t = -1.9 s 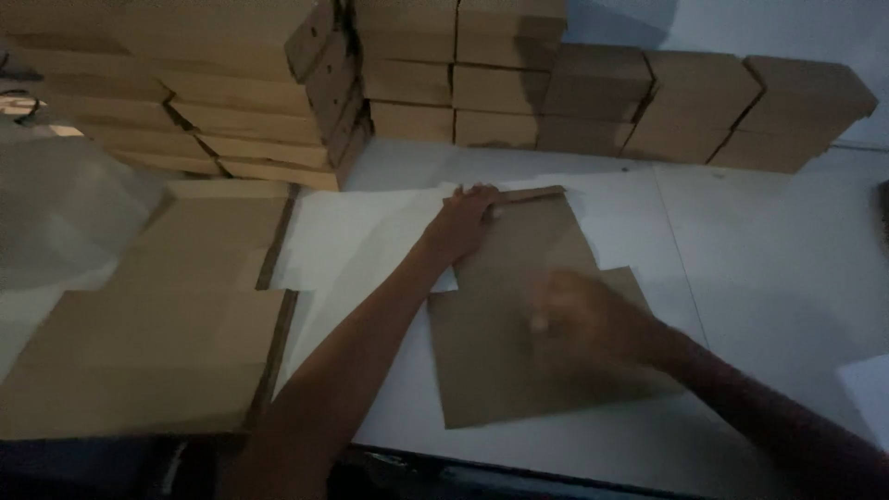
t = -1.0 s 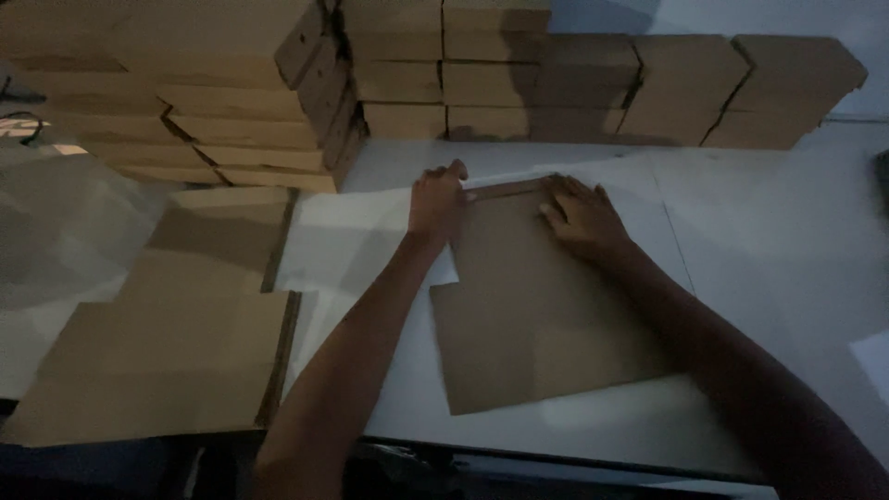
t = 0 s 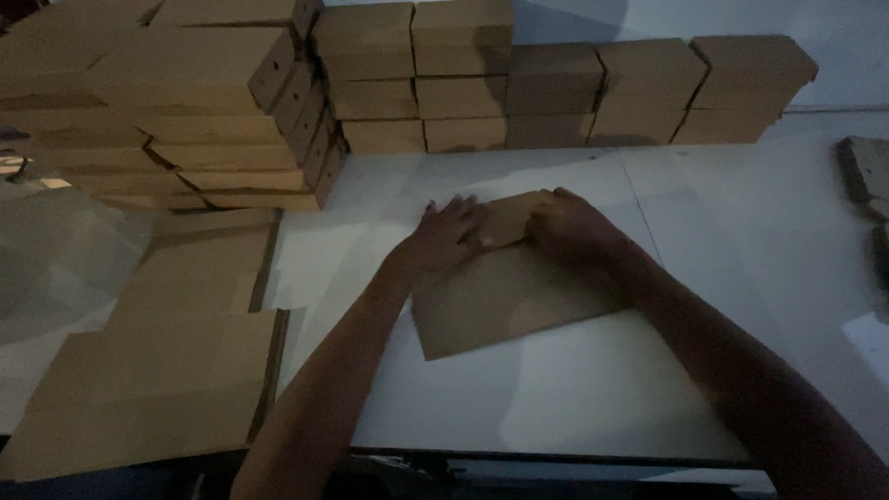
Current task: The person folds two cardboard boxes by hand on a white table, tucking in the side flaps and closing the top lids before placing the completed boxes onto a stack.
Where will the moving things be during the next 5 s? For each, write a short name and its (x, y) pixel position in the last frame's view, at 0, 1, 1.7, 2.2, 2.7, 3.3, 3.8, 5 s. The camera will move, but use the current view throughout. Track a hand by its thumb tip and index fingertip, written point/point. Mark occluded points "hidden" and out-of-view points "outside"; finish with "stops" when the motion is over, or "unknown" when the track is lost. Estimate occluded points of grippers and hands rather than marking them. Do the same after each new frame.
brown cardboard box blank: (514, 278) (519, 281) (533, 272) (552, 269) (546, 268) (544, 258) (542, 259) (550, 258)
left hand: (487, 245)/(482, 221) (450, 245)/(466, 213) (455, 214)/(440, 228) (464, 232)/(450, 237) (484, 259)/(457, 247) (481, 270)/(460, 253) (456, 342)/(477, 276) (522, 273)/(529, 222)
right hand: (543, 240)/(534, 233) (554, 204)/(552, 208) (464, 393)/(432, 322) (452, 395)/(444, 361) (511, 411)/(451, 344) (510, 374)/(534, 336) (538, 332)/(547, 301) (529, 315)/(517, 253)

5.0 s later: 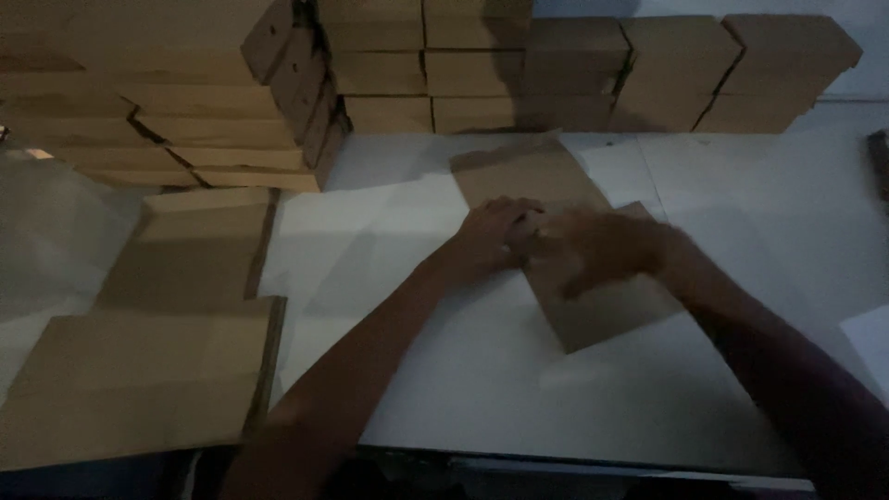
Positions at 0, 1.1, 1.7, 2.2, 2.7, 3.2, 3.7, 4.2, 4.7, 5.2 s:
brown cardboard box blank: (567, 244) (547, 226) (549, 256) (530, 286) (526, 280) (530, 277) (531, 279) (530, 276) (530, 263) (519, 275)
left hand: (537, 259)/(546, 206) (494, 235)/(469, 173) (493, 224)/(468, 165) (440, 186)/(438, 147) (434, 177)/(429, 174) (441, 241)/(424, 162) (464, 264)/(491, 189) (468, 253)/(456, 184) (472, 233)/(447, 176) (427, 182)/(418, 150)
right hand: (544, 303)/(532, 238) (476, 315)/(491, 236) (445, 372)/(451, 283) (425, 441)/(410, 342) (427, 439)/(410, 347) (429, 438)/(414, 344) (432, 438)/(410, 344) (437, 378)/(429, 295) (444, 327)/(453, 260) (444, 351)/(444, 282)

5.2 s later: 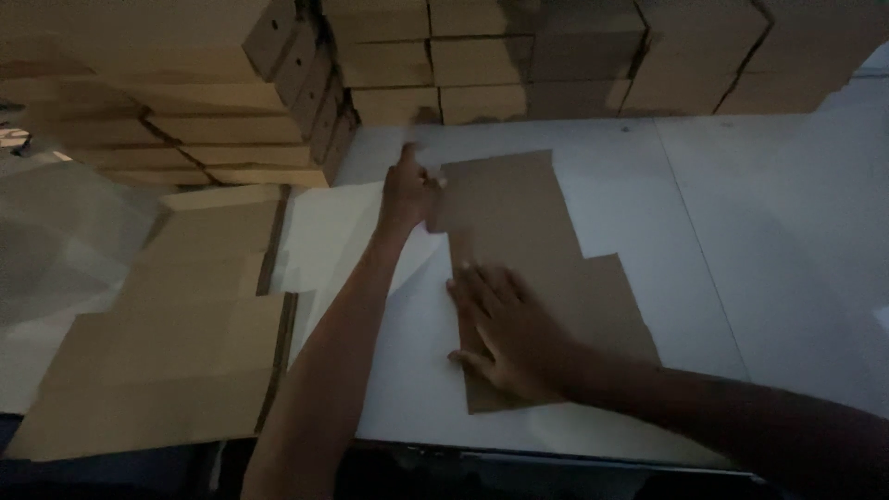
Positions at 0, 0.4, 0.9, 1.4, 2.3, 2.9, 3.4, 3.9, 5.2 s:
left hand: (432, 179)/(422, 146) (448, 167)/(426, 149) (449, 159)/(428, 140) (463, 192)/(474, 153) (478, 199)/(438, 129) (492, 187)/(475, 148) (513, 167)/(476, 146) (513, 167)/(497, 153) (511, 177)/(538, 135)
right hand: (449, 356)/(449, 284) (443, 357)/(452, 291) (446, 361)/(464, 309) (446, 358)/(453, 297) (447, 357)/(445, 286) (441, 361)/(440, 286) (438, 359)/(437, 297) (549, 180)/(564, 155) (533, 167)/(539, 151)

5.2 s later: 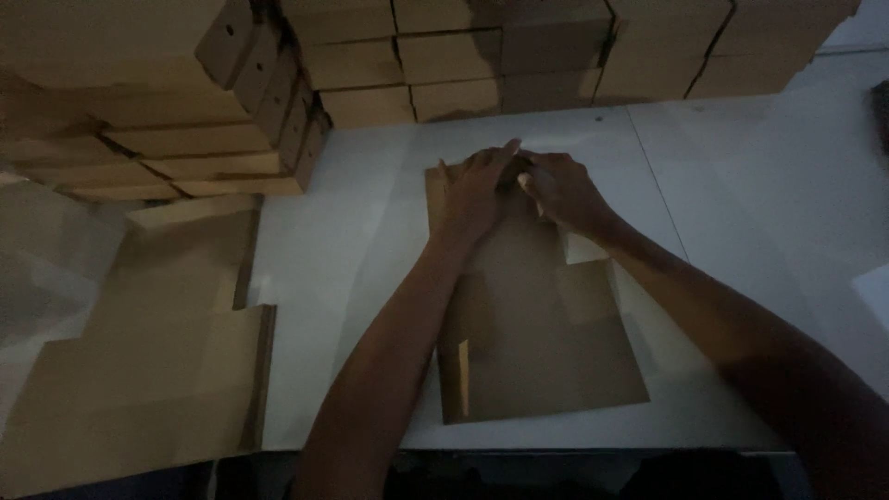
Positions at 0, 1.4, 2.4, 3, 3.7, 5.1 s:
left hand: (491, 187)/(516, 143) (510, 178)/(516, 158) (497, 169)/(499, 155) (533, 182)/(526, 152) (549, 194)/(521, 156) (546, 193)/(519, 149)
right hand: (513, 175)/(518, 158) (530, 230)/(518, 210) (527, 201)/(522, 191) (551, 235)/(546, 209) (554, 251)/(557, 259) (619, 303)/(614, 293)

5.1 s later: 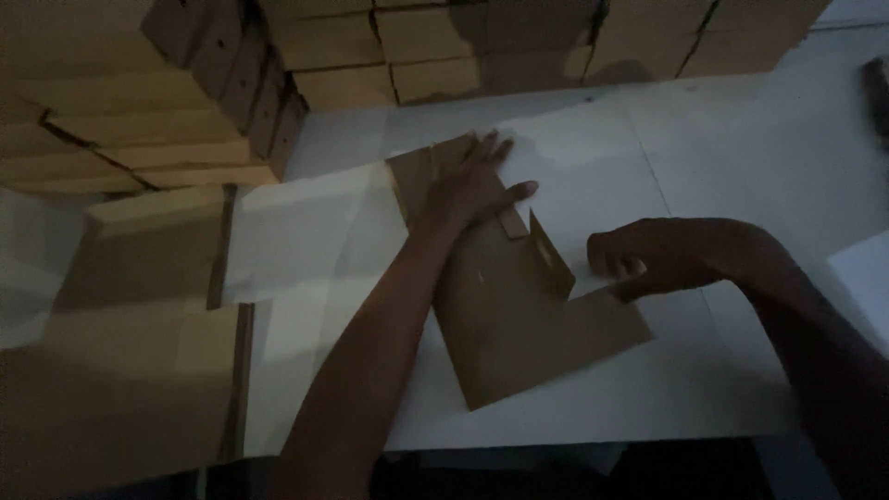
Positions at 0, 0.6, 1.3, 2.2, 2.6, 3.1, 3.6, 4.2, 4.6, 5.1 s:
brown cardboard box blank: (500, 278) (498, 276) (495, 281) (481, 324) (486, 303) (514, 236) (538, 239) (526, 210) (524, 221) (536, 209)
left hand: (538, 185)/(509, 137) (542, 185)/(515, 138) (535, 190)/(507, 151) (477, 477)/(472, 297) (467, 362)/(464, 284) (473, 220)/(447, 151) (511, 369)/(517, 199) (500, 219)/(453, 186) (472, 228)/(447, 195) (484, 224)/(480, 184)
right hand: (614, 297)/(608, 287) (582, 316)/(606, 317) (589, 377)/(621, 335) (589, 405)/(503, 240) (574, 413)/(514, 260) (585, 251)/(574, 179) (615, 350)/(570, 190) (594, 195)/(582, 179) (590, 253)/(581, 180) (593, 228)/(587, 192)

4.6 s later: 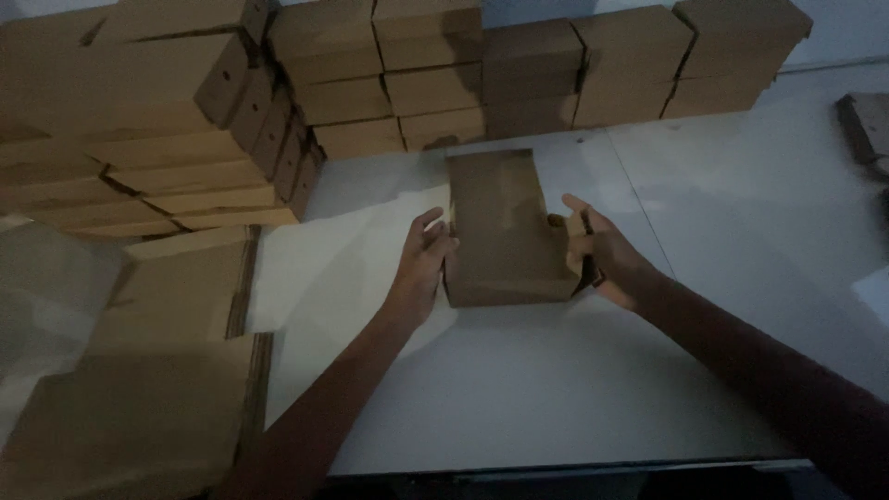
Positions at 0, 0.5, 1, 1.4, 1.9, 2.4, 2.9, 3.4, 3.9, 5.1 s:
brown cardboard box blank: (506, 233) (516, 223) (499, 246) (505, 244) (504, 249) (514, 246) (512, 246) (503, 256) (508, 253) (517, 256)
left hand: (457, 238)/(438, 213) (466, 231)/(463, 199) (453, 216)/(407, 160) (447, 217)/(425, 170) (437, 218)/(445, 180) (453, 238)/(452, 202) (455, 242)/(443, 188) (470, 252)/(461, 204) (440, 229)/(452, 217) (447, 234)/(460, 212)
right hand: (564, 258)/(557, 198) (572, 241)/(565, 209) (554, 231)/(583, 170) (560, 228)/(576, 173) (555, 225)/(587, 177) (566, 219)/(585, 190) (569, 215)/(584, 190) (602, 191)/(595, 179) (541, 257)/(542, 206) (555, 229)/(548, 194)

